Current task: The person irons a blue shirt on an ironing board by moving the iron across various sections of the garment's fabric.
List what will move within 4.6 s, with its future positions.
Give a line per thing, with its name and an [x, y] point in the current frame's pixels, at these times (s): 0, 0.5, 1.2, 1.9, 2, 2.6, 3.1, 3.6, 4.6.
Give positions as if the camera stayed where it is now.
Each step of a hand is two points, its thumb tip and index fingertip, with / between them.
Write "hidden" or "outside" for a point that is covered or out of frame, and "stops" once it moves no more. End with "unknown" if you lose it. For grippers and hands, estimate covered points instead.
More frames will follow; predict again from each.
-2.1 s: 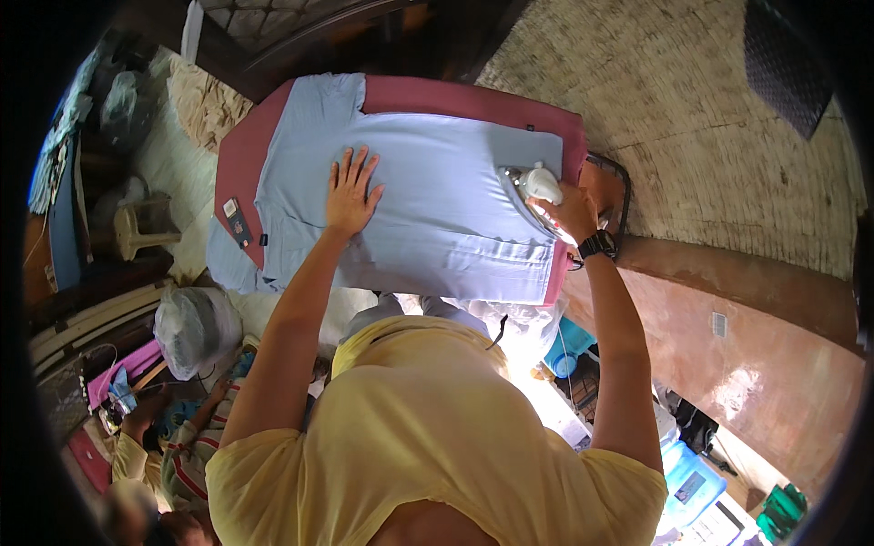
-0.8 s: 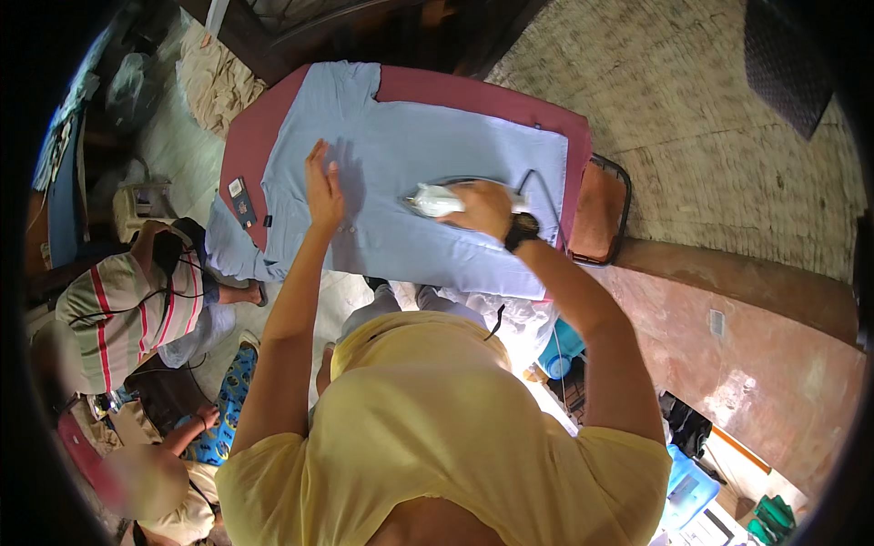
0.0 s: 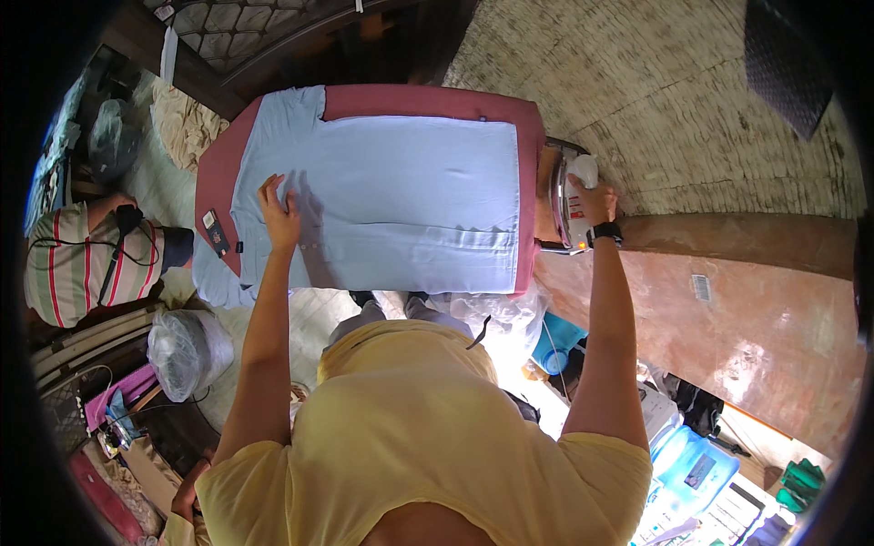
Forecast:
light blue buttoned shirt: [376, 198] [377, 205] [366, 199] [348, 222] [344, 222] [244, 333] [268, 238] [297, 189] [296, 188]
left hand: [288, 190]/[280, 177] [243, 265]/[229, 264] [269, 286]/[254, 277] [259, 310]/[261, 306] [249, 312]/[249, 307] [118, 444]/[114, 435] [154, 129]/[153, 121] [328, 220]/[318, 200] [370, 128]/[373, 119]
right hand: [568, 178]/[590, 186] [564, 172]/[586, 167] [516, 134]/[549, 128] [311, 108]/[306, 106] [329, 92]/[325, 92] [431, 255]/[406, 242] [475, 201]/[485, 185] [510, 201]/[530, 189] [449, 173]/[460, 161]

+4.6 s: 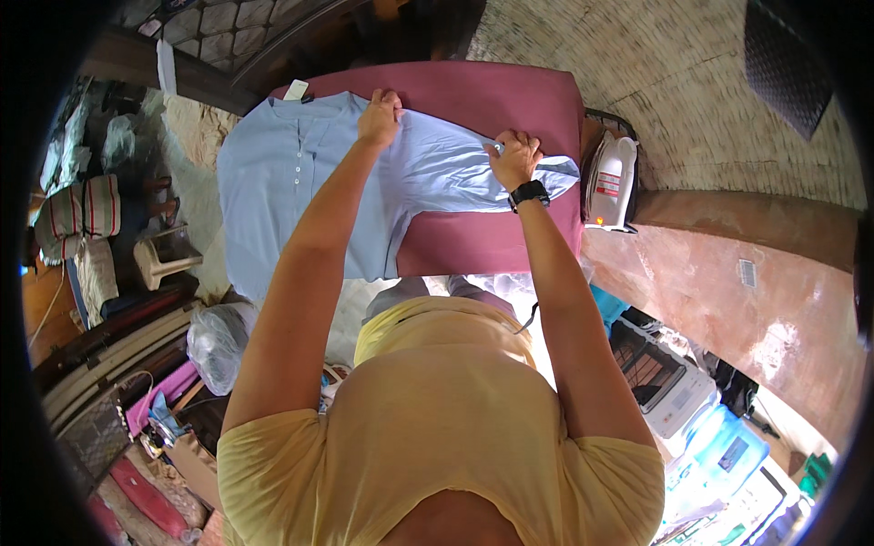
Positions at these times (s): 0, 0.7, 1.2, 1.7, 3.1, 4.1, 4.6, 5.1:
white clothes iron: [610, 180] [610, 180] [610, 180] [610, 180] [467, 168] [418, 125] [422, 169] [439, 174]
light blue buttoned shirt: [328, 177] [327, 168] [334, 168] [338, 169] [353, 184] [343, 187] [346, 188] [326, 190]
left hand: [399, 109]/[401, 100] [422, 111]/[423, 108] [459, 164]/[466, 134] [458, 132]/[456, 125] [397, 108]/[394, 101] [369, 100]/[374, 97] [371, 98]/[376, 91] [409, 228]/[418, 207]
right hand: [488, 150]/[499, 137] [499, 140]/[523, 135] [488, 208]/[490, 187] [480, 221]/[480, 213] [453, 147]/[480, 159] [409, 111]/[434, 112] [413, 150]/[440, 151] [432, 163]/[456, 154]

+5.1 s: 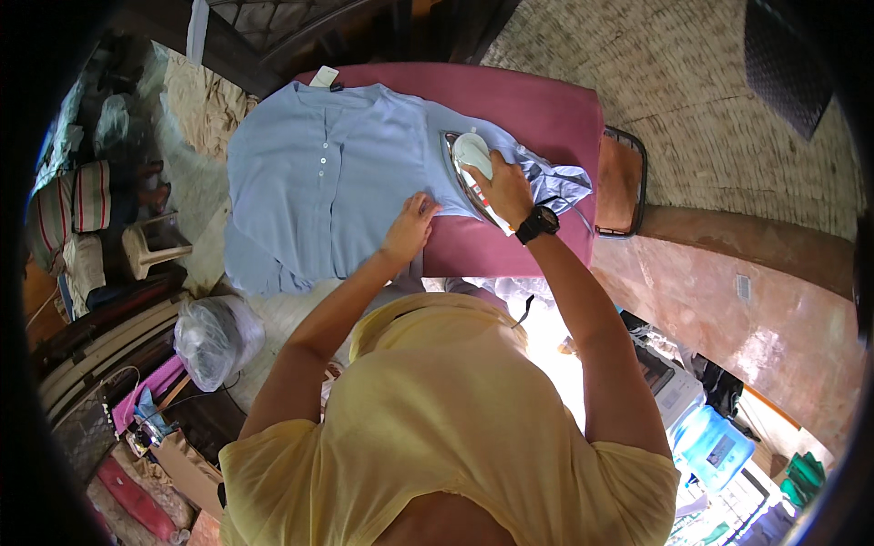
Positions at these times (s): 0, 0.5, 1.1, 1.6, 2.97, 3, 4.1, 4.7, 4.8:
white clothes iron: [478, 179] [469, 173] [464, 141] [463, 140] [467, 208] [468, 212] [499, 154] [468, 182] [460, 154]
light blue buttoned shirt: [348, 184] [347, 183] [351, 185] [353, 185] [347, 179] [347, 179] [351, 176] [333, 174] [334, 173]
left hand: [431, 228]/[442, 208] [422, 227]/[443, 213] [458, 212]/[456, 209] [455, 216]/[461, 210] [417, 245]/[416, 235] [407, 238]/[404, 229] [442, 180]/[444, 152] [390, 112]/[393, 90] [390, 107]/[393, 86]
right hand: [467, 167]/[488, 160] [457, 158]/[480, 153] [448, 128]/[474, 125] [447, 128]/[472, 125] [451, 193]/[470, 187] [452, 199]/[471, 191] [496, 131]/[510, 142] [456, 161]/[475, 160] [446, 132]/[466, 132]

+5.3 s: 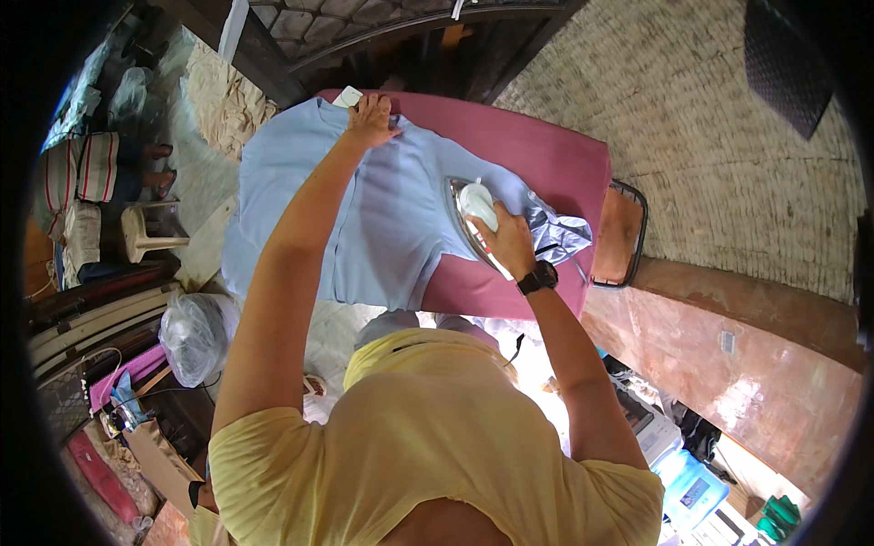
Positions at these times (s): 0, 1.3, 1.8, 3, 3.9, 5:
white clothes iron: [482, 224] [433, 153] [476, 219] [611, 243] [624, 267] [624, 267]
light blue buttoned shirt: [366, 212] [367, 210] [365, 211] [342, 217] [293, 314] [220, 401]
left hand: [396, 131]/[390, 107] [370, 114]/[379, 97] [381, 109]/[381, 102] [409, 166]/[402, 168] [208, 286]/[217, 265] unknown
right hand: [471, 216]/[491, 209] [417, 146]/[443, 141] [463, 210]/[481, 202] [618, 207]/[630, 209] [537, 175]/[560, 152] [440, 376]/[427, 367]

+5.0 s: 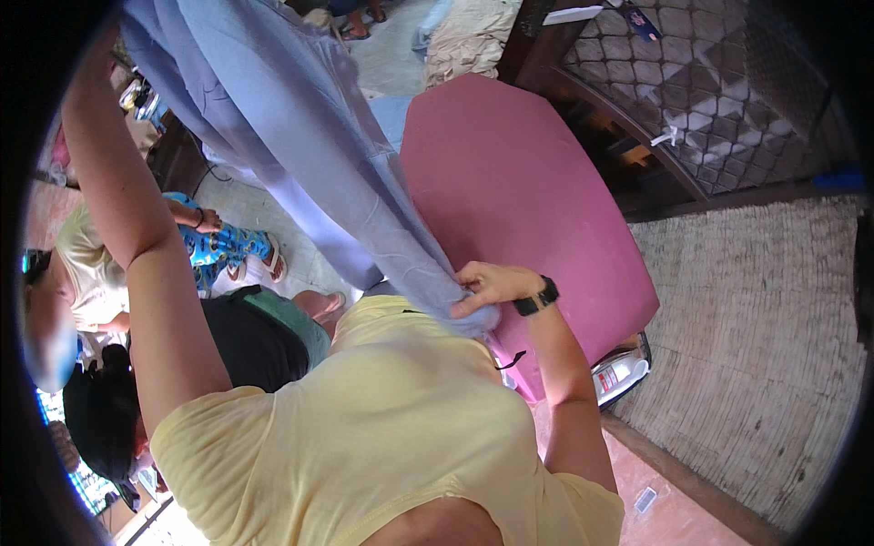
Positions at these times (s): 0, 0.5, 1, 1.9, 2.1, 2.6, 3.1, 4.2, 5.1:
white clothes iron: [617, 378] [617, 378] [617, 378] [617, 378] [617, 378] [617, 378] [629, 370] [595, 260] [591, 234]
light blue buttoned shirt: [294, 136] [427, 81] [489, 5] [494, 176] [491, 177] [498, 181] [496, 179] [494, 172] [479, 171]
right hand: [455, 309]/[442, 301] [639, 206]/[651, 190] [745, 160]/[754, 149] [608, 279]/[603, 298] [602, 273]/[606, 285] [583, 268]/[598, 259] [622, 332]/[640, 343] [576, 246]/[593, 264] [569, 222]/[586, 238]

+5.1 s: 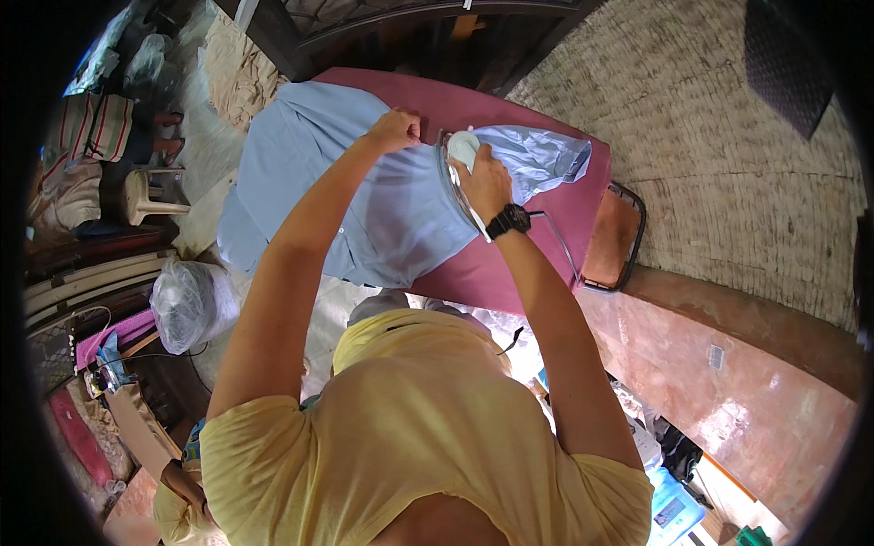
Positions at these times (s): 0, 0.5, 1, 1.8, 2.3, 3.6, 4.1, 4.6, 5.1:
white clothes iron: [470, 182] [476, 224] [440, 183] [470, 237] [475, 255] [472, 204] [500, 174] [486, 229] [471, 216]
left hand: [417, 146]/[414, 137] [413, 143]/[414, 137] [428, 270]/[430, 256] [415, 276]/[419, 264] [365, 233]/[363, 225] [415, 165]/[424, 140] unknown
right hand: [451, 161]/[481, 157] [463, 219]/[485, 200] [422, 174]/[446, 154] [451, 243]/[457, 220] [459, 260]/[460, 236] [452, 178]/[478, 181] [489, 142]/[512, 157] [467, 221]/[488, 210] [455, 202]/[477, 194]

